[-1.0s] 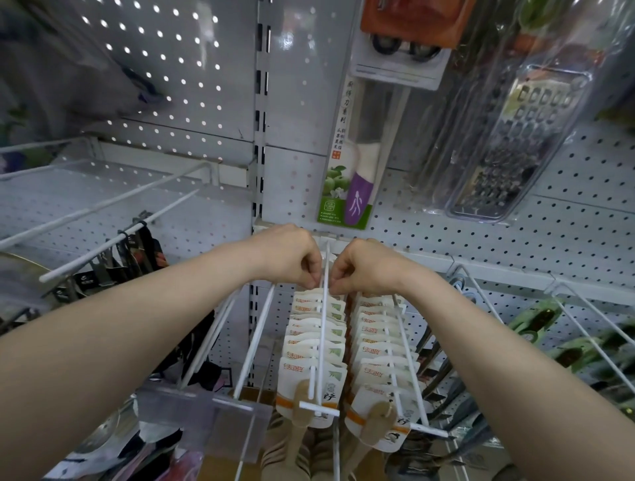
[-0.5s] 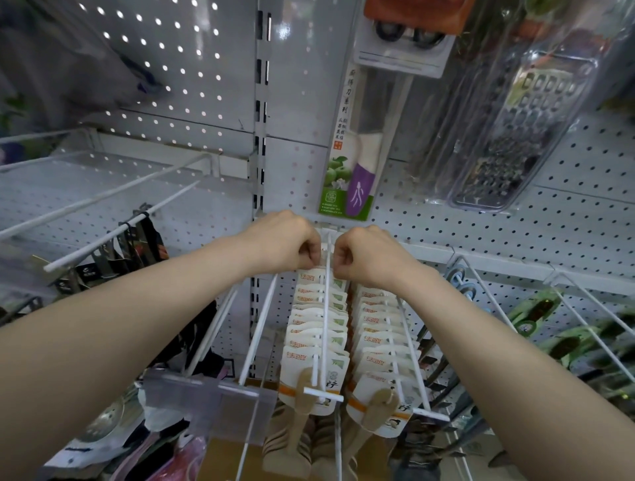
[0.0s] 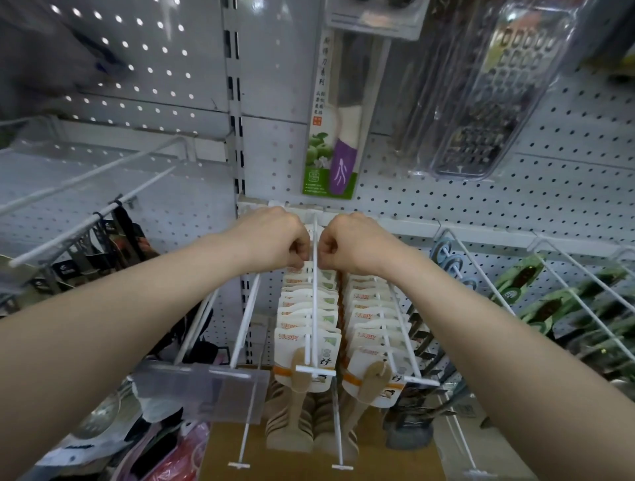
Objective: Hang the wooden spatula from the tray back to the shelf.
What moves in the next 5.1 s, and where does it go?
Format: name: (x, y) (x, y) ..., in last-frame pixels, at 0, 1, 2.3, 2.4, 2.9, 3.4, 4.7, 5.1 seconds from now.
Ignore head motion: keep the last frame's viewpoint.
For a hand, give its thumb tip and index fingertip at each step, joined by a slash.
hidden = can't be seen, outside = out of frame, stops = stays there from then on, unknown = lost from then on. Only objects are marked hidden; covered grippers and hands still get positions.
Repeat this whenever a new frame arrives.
bunch of wooden spatulas with white cards: (303, 352) (300, 351) (300, 349) (301, 350) (300, 349) (301, 351) (299, 366) (299, 395)
left hand: (304, 261)/(307, 255) (301, 274)/(303, 271) (301, 279)/(308, 276) (302, 274)/(309, 274) (303, 287)/(309, 282) (305, 299)/(308, 294) (303, 301)/(305, 291) (304, 321)/(308, 317)
right hand: (319, 259)/(323, 262) (319, 277)/(322, 280) (319, 285)/(327, 286) (317, 279)/(327, 282) (324, 293)/(322, 291) (320, 298)/(320, 295) (319, 306)/(322, 307) (317, 337)/(313, 331)

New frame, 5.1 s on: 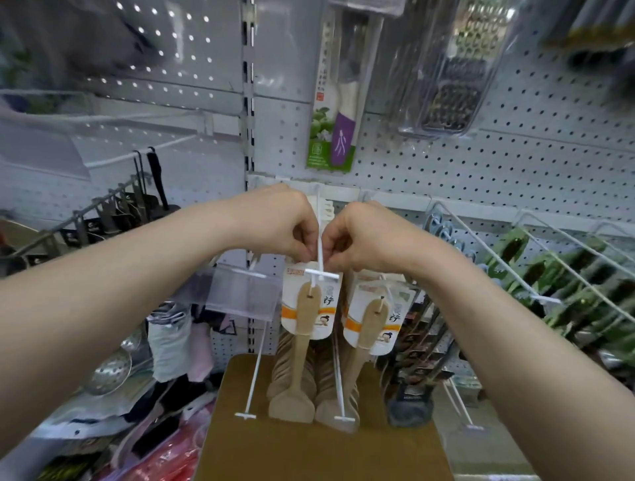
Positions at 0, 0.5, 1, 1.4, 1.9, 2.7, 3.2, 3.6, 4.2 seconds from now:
bunch of wooden spatulas with white cards: (306, 317) (303, 328) (299, 362) (308, 350) (303, 328) (305, 325) (299, 323) stops
metal spatula with blue handle tip: (433, 369) (433, 369) (433, 369) (433, 369) (433, 369) (433, 369) (447, 359) (443, 352) (440, 346)
left hand: (310, 258)/(313, 255) (307, 263)/(313, 261) (335, 258)/(344, 230) (307, 366)/(324, 351) (308, 376)/(287, 343) (308, 382)/(296, 353) (344, 401)/(344, 383) (434, 376)/(429, 339) (444, 367)/(432, 350)
right hand: (322, 270)/(318, 264) (326, 275)/(322, 274) (340, 284)/(330, 269) (354, 367)/(346, 353) (357, 388)/(360, 366) (366, 388)/(366, 356) (450, 383)/(453, 375) (444, 379)/(432, 346) (477, 398)/(452, 369)

